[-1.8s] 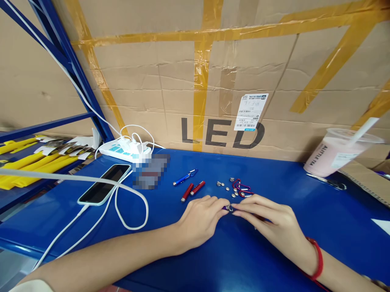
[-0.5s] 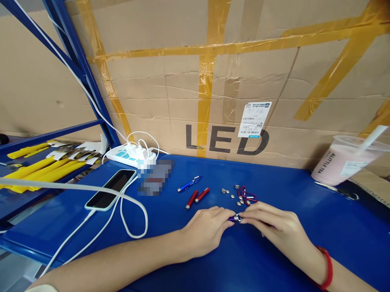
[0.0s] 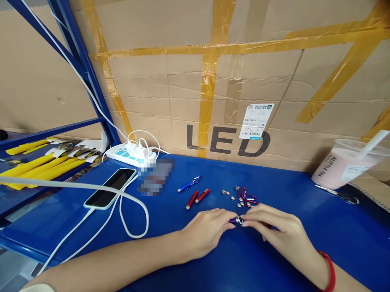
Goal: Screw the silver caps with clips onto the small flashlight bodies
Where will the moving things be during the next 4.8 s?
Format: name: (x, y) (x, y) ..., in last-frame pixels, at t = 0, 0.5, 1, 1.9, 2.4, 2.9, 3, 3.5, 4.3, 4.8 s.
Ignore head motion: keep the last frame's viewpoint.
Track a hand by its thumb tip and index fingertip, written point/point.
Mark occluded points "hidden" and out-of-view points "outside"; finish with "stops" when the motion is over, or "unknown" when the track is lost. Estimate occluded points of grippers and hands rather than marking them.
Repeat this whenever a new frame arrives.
purple flashlight body: (233, 221) (233, 228) (235, 233) (230, 216) (233, 230) (234, 230) (234, 230) (230, 220) (232, 225) (232, 227)
silver flashlight cap: (240, 221) (243, 229) (242, 233) (237, 218) (241, 231) (241, 232) (241, 231) (237, 221) (240, 227) (240, 229)
left hand: (233, 224)/(237, 223) (235, 232)/(238, 227) (237, 233)/(235, 235) (229, 217)/(235, 216) (233, 230)/(234, 234) (237, 232)/(241, 230) (237, 231)/(240, 227) (231, 224)/(236, 221) (233, 228)/(237, 226) (233, 231)/(235, 227)
right hand: (248, 220)/(243, 223) (241, 226)/(246, 234) (241, 231)/(250, 254) (247, 222)/(242, 217) (239, 227)/(242, 232) (239, 235)/(247, 242) (237, 235)/(248, 241) (237, 221)/(241, 224) (239, 228)/(242, 230) (236, 231)/(242, 234)

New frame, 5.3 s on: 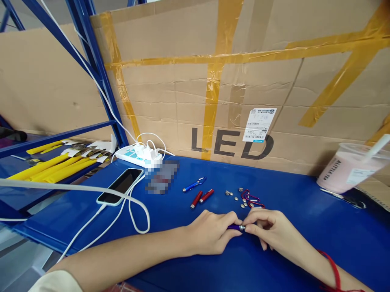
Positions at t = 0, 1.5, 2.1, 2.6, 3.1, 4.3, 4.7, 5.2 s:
purple flashlight body: (234, 227) (237, 229) (236, 221) (233, 216) stops
silver flashlight cap: (243, 228) (243, 230) (244, 222) (242, 217) (239, 216) (243, 219) (241, 217) (242, 216)
left hand: (238, 233)/(238, 226) (238, 228)/(237, 236) (238, 222)/(247, 221) (234, 219)/(241, 215) (233, 219)/(239, 216) (232, 219)/(241, 221) (232, 217)/(240, 220) (236, 220)/(242, 216)
right hand: (241, 224)/(246, 233) (241, 230)/(247, 238) (241, 221)/(249, 235) (245, 220)/(246, 218) (247, 221)/(241, 217) (247, 222)/(244, 221) (245, 220)/(243, 219) (248, 218)/(242, 215)

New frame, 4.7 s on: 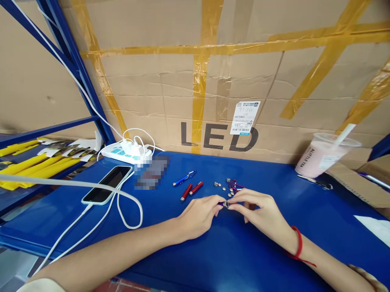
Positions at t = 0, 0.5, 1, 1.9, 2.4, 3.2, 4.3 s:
purple flashlight body: (221, 204) (220, 204) (221, 210) (224, 211) (223, 212) (226, 220) (225, 212)
silver flashlight cap: (227, 204) (227, 203) (229, 211) (228, 211) (228, 212) (231, 221) (230, 212)
left hand: (219, 205)/(226, 207) (222, 208)/(228, 204) (223, 212)/(228, 211) (224, 212)/(230, 211) (224, 213)/(227, 214) (225, 222)/(224, 225) (226, 213)/(225, 215)
right hand: (230, 206)/(229, 206) (232, 205)/(228, 203) (233, 209)/(232, 214) (224, 213)/(233, 218) (230, 213)/(235, 219) (232, 222)/(237, 230) (231, 212)/(237, 221)

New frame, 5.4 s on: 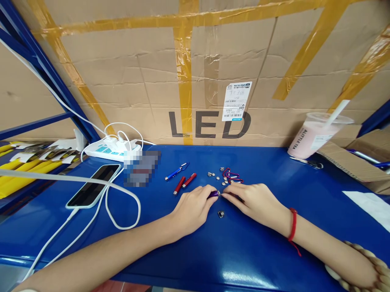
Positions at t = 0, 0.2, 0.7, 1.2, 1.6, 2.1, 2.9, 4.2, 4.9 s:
purple flashlight body: (213, 194) (211, 192) (210, 193) (210, 195) (210, 196) (211, 197) (212, 198) (217, 196) (219, 207)
silver flashlight cap: (221, 214) (221, 214) (217, 206) (217, 205) (217, 205) hidden hidden (223, 190) (225, 206)
left hand: (214, 196)/(215, 196) (213, 194)/(214, 193) (213, 195)/(214, 193) (213, 197)/(215, 196) (214, 197)/(216, 196) (215, 198)/(216, 197) (215, 198)/(217, 196) (215, 196)/(221, 195) (220, 207)/(223, 205)
right hand: (224, 193)/(225, 195) (222, 217)/(218, 206) (220, 208)/(214, 206) (220, 206)/(215, 207) (219, 205)/(216, 206) (220, 205)/(215, 207) (220, 205)/(218, 209) (226, 190)/(226, 192) (222, 212)/(227, 210)

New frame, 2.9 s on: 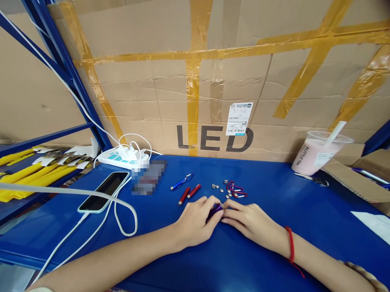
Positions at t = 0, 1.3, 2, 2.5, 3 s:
purple flashlight body: (216, 209) (221, 208) (223, 219) stops
silver flashlight cap: hidden (228, 202) (230, 219) (226, 222) (227, 220)
left hand: (220, 210)/(221, 208) (220, 208)/(225, 207) (225, 219)/(228, 217) (223, 222)/(226, 221) (224, 221)/(231, 216)
right hand: (224, 218)/(222, 221) (230, 202)/(230, 204) (226, 224)/(231, 223) (222, 223)/(235, 244) (223, 222)/(232, 241)

